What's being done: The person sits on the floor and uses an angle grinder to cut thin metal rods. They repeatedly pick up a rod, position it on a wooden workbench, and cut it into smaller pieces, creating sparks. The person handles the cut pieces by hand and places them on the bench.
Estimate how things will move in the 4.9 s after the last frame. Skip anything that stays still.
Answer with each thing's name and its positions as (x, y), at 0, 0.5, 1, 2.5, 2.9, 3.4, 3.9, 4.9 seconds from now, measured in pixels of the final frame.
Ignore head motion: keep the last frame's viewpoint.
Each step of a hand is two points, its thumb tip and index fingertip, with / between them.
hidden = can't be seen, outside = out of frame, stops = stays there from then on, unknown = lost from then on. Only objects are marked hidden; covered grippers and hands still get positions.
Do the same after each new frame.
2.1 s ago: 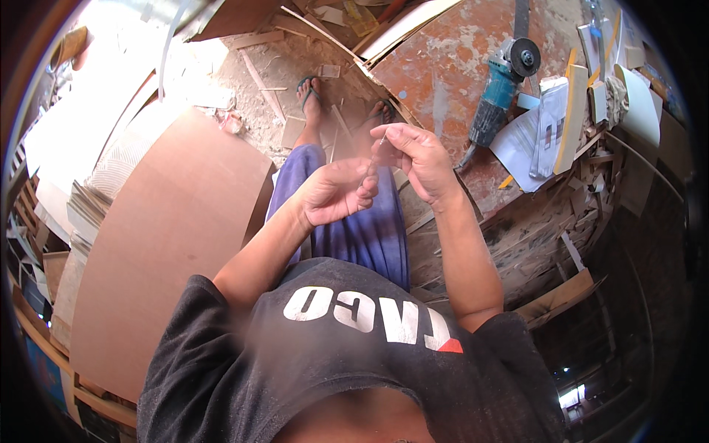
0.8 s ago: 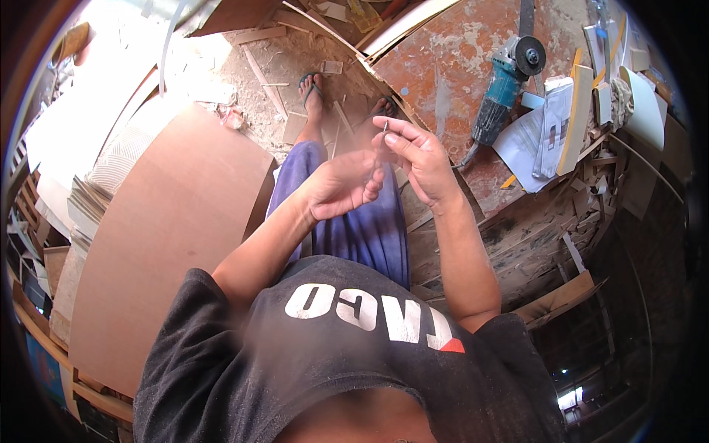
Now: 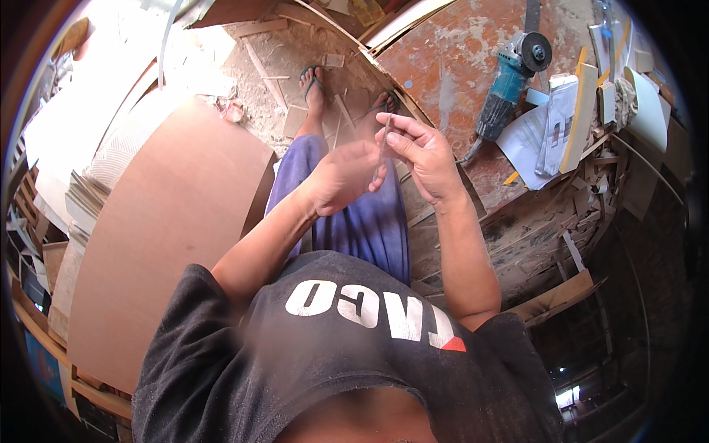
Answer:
thin metal rod: (384, 137) (383, 135) (382, 142) (392, 147) (382, 137) (399, 76) (395, 71) (388, 62)
left hand: (375, 154)/(381, 157) (373, 154)/(379, 157) (370, 159)/(379, 161) (380, 167)/(385, 170) (378, 151)/(382, 152) (355, 82)/(357, 78) (372, 82)/(370, 79) (372, 79)/(369, 76)
right hand: (391, 136)/(379, 119) (389, 143)/(389, 112) (387, 146)/(388, 115) (390, 156)/(385, 134) (394, 158)/(396, 143) (421, 96)/(420, 88) (418, 54)/(408, 52) (410, 48)/(404, 43)

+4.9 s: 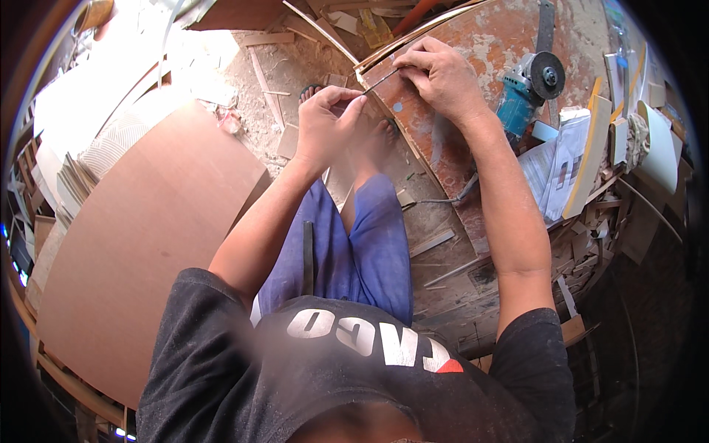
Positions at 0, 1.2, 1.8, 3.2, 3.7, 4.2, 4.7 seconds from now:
thin metal rod: (380, 82) (380, 81) (383, 88) (397, 81) stops
teal angle grinder: (518, 106) (518, 106) (518, 106) (499, 162) (516, 181) (517, 193) (516, 186)
left hand: (361, 100)/(358, 97) (361, 100)/(358, 96) (358, 102)/(355, 99) (452, 234)/(445, 201) (461, 248)/(459, 213) (453, 258)/(454, 231) (455, 249)/(451, 218)
right hand: (405, 67)/(399, 61) (407, 70)/(400, 65) (401, 69)/(399, 68) (481, 169)/(482, 148) (542, 195)/(504, 161) (544, 202)/(507, 155) (538, 192)/(502, 161)

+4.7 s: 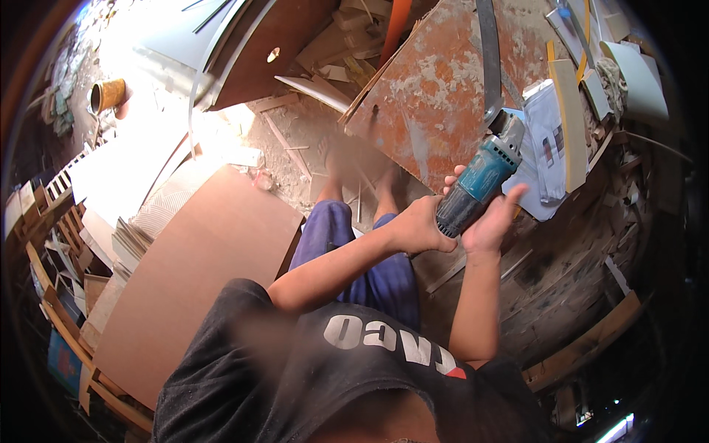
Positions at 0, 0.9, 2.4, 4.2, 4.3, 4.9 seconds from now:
teal angle grinder: (484, 176) (459, 187) (424, 152) stops
left hand: (453, 246)/(448, 220) (381, 108)/(384, 90) (383, 112)/(387, 87) stops
right hand: (509, 174)/(475, 159) (452, 211)/(447, 190) (421, 173)/(410, 155) stops

